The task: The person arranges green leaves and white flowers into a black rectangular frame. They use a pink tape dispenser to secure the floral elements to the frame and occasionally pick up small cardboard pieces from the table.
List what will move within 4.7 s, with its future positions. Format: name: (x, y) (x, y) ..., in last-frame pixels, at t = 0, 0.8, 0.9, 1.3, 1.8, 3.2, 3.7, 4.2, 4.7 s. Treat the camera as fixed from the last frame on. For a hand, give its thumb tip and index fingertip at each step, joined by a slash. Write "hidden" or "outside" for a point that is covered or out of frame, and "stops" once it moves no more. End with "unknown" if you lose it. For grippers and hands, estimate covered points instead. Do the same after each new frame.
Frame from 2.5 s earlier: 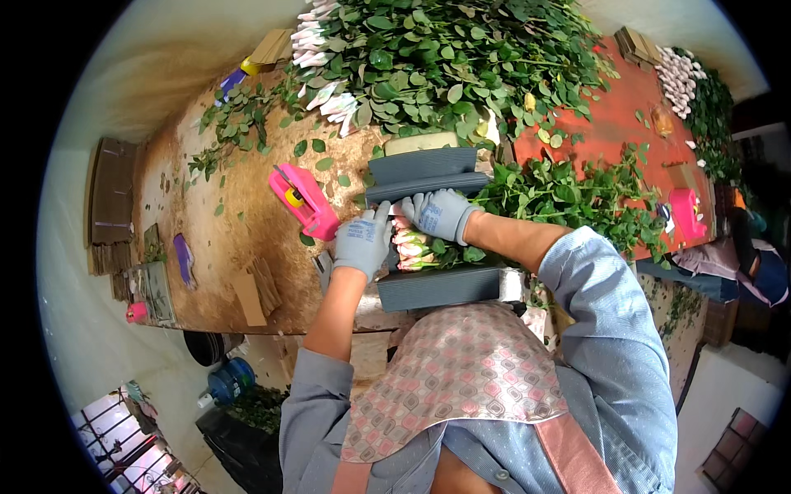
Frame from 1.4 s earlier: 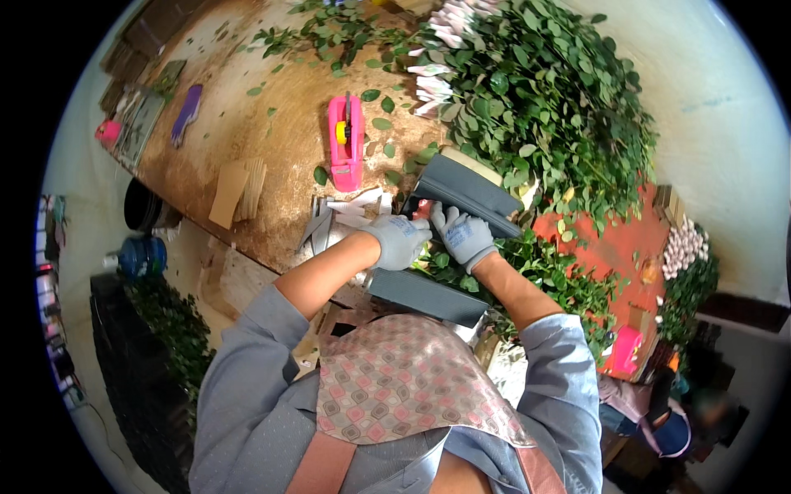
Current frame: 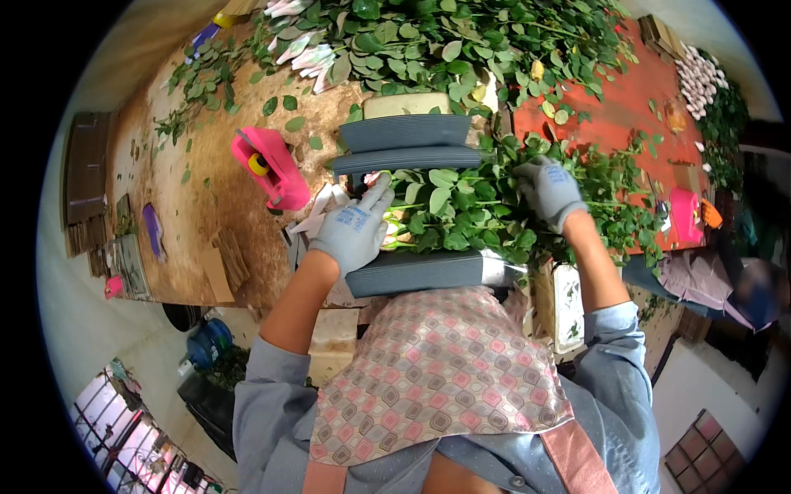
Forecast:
black wrapping sheet: hidden (385, 118) (399, 162) (430, 262) (429, 258) (419, 247) (417, 215) (412, 225) (415, 224)
small cardboard piece: hidden hidden hidden hidden hidden hidden hidden (216, 261) (182, 269)
bunch of white paper bud sleeves: (321, 210) (321, 210) (321, 210) (321, 210) (325, 214) (320, 272) hidden hidden hidden
left hand: (382, 225)/(387, 197) (339, 191)/(308, 147) (353, 192)/(325, 145) (360, 256)/(381, 242) (327, 229)/(314, 194) (343, 275)/(337, 259) (409, 268)/(401, 248) (235, 270)/(203, 271) (211, 265)/(170, 277)
right hand: (524, 183)/(521, 173) (536, 97)/(530, 79) (595, 244)/(556, 175) (406, 230)/(412, 214) (399, 234)/(411, 215) (395, 236)/(405, 219) (403, 223)/(402, 214) (403, 234)/(411, 215) (398, 236)/(410, 213)

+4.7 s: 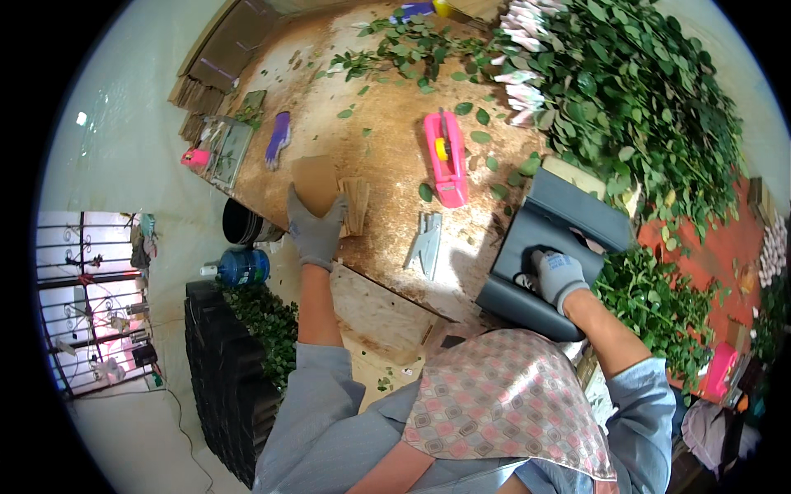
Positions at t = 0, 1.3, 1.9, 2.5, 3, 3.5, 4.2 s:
small cardboard piece: (315, 183) (333, 218) (396, 216) (402, 219) stops
small cardboard piece: hidden hidden hidden (391, 199) (527, 247) stops
left hand: (344, 200)/(293, 182) (334, 228)/(327, 212) (390, 215)/(396, 216) (382, 202)/(391, 191) (518, 254)/(509, 252) (517, 306)/(523, 283) (513, 293)/(514, 290)
right hand: (523, 276)/(537, 264) (521, 274)/(534, 265) (521, 275)/(533, 265) (523, 271)/(532, 264) (535, 278)/(541, 269) (535, 255)/(538, 269) (540, 254)/(535, 227)

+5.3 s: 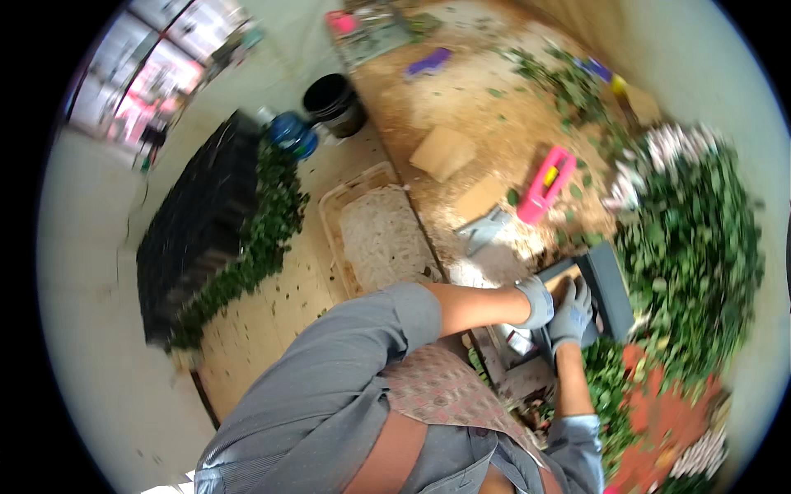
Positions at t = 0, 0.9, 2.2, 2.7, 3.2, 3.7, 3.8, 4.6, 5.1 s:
small cardboard piece: (560, 284) (549, 272) (548, 285) (547, 289) (550, 288) (551, 287) (553, 288) (556, 290) (567, 289)
leafy rose stem: hidden hidden (682, 291) (683, 296) (681, 298) (676, 349) (646, 355) (592, 362) (573, 371)
white paper bud sleeve: hidden hidden hidden hidden hidden (635, 247) (596, 244) (564, 291) (538, 290)
left hand: (533, 311)/(532, 308) (515, 303)/(523, 304) (509, 307)/(520, 305) (512, 309)/(520, 309) (517, 310)/(521, 310) (515, 305)/(520, 307) (516, 306)/(521, 308) (515, 315)/(521, 313) (544, 294)/(537, 289)
right hand: (555, 300)/(571, 278) (543, 287)/(561, 271) (679, 277)/(683, 276) (686, 299)/(688, 294) (685, 295)/(686, 294) (696, 407)/(704, 408) (672, 428)/(680, 425) (602, 347)/(615, 327) (540, 320)/(540, 313)

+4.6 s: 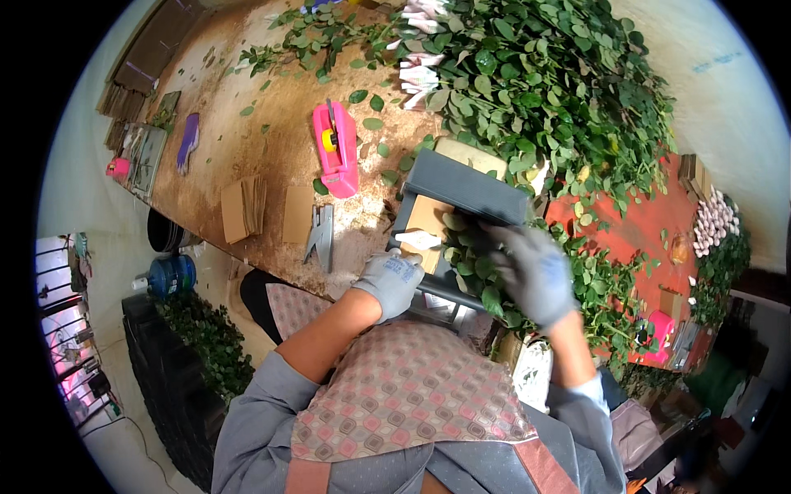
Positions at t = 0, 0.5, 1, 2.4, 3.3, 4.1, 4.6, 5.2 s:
leafy rose stem: (513, 269) (503, 289) (502, 286) (491, 294) hidden hidden hidden hidden
leafy rose stem: hidden hidden hidden (535, 138) (524, 273) (512, 275) stops
white paper bud sleeve: (418, 240) (395, 258) (390, 262) (346, 223) (346, 223) hidden hidden hidden
white paper bud sleeve: hidden hidden hidden (407, 133) (418, 233) (410, 250) (366, 231) (347, 256)
left hand: (404, 287)/(411, 277) (403, 258)/(395, 256) (369, 257)/(368, 256) (400, 290)/(417, 275) (408, 279)/(418, 271) (399, 251)/(402, 240) (340, 230)/(339, 222) (398, 288)/(418, 266)
right hand: (504, 258)/(500, 231) (431, 271)/(427, 264) (435, 274)/(430, 264) (476, 119)/(474, 113) (489, 269)/(489, 265) (438, 268)/(435, 251) (437, 263)/(434, 246) (424, 254)/(425, 250)

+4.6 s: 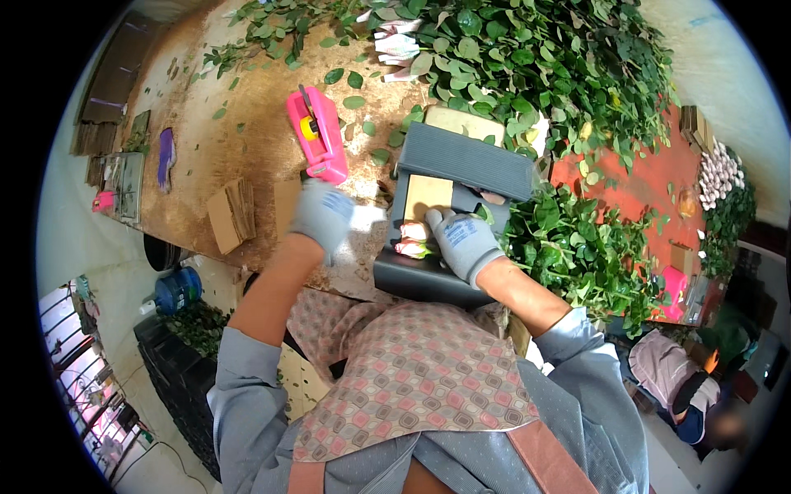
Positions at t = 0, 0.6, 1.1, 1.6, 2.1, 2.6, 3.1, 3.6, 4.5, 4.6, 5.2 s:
leafy rose stem: (519, 247) (518, 244) (516, 267) (507, 270) (512, 261) (529, 268) (532, 266) (525, 264) hidden hidden hidden
leafy rose stem: hidden hidden hidden (581, 93) (579, 88) (591, 111) (607, 159) (552, 218) (539, 233) (535, 239) (533, 237)
white paper bud sleeve: (363, 216) (346, 248) stops
white paper bud sleeve: hidden hidden hidden hidden hidden hidden hidden (438, 179) (418, 209) (418, 209) (402, 204)
left hand: (335, 220)/(333, 212) (405, 274)/(423, 248) (400, 268)/(418, 252) (394, 272)/(411, 257) (401, 268)/(418, 253) (408, 260)/(423, 246) (406, 258)/(425, 241) (412, 259)/(429, 238) (417, 269)/(430, 249) (423, 272)/(432, 249) (370, 200)/(372, 195)
right hand: (443, 241)/(438, 224) (428, 233)/(428, 228) (565, 83)/(565, 78) (571, 93)/(573, 88) (578, 94)/(579, 92) (612, 126)/(610, 126) (709, 269)/(715, 266) (611, 290)/(613, 272) (444, 216)/(440, 202) stops

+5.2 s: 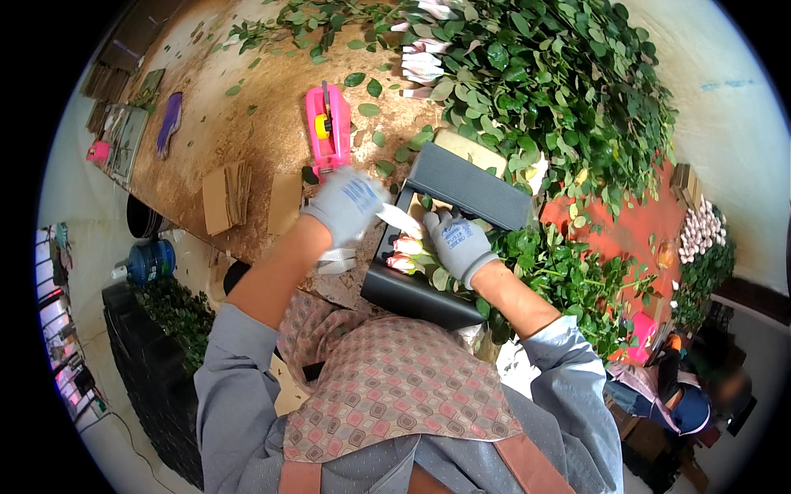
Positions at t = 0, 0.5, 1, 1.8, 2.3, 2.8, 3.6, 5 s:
leafy rose stem: hidden hidden hidden (560, 128) (713, 217) (544, 184) (575, 212) (510, 258)
white paper bud sleeve: (398, 219) (345, 235) stops
left hand: (369, 209)/(372, 204) (402, 293)/(419, 262) (388, 279)/(411, 248) (385, 278)/(412, 248) (400, 274)/(419, 239) (392, 272)/(416, 239) (393, 270)/(415, 237) (389, 279)/(412, 246)
right hand: (436, 233)/(436, 224) (434, 237)/(433, 228) (432, 233)/(427, 215) (515, 109)/(508, 102) (749, 263)/(748, 256) (486, 155)/(480, 138) (524, 169)/(527, 151) (443, 227)/(443, 208)

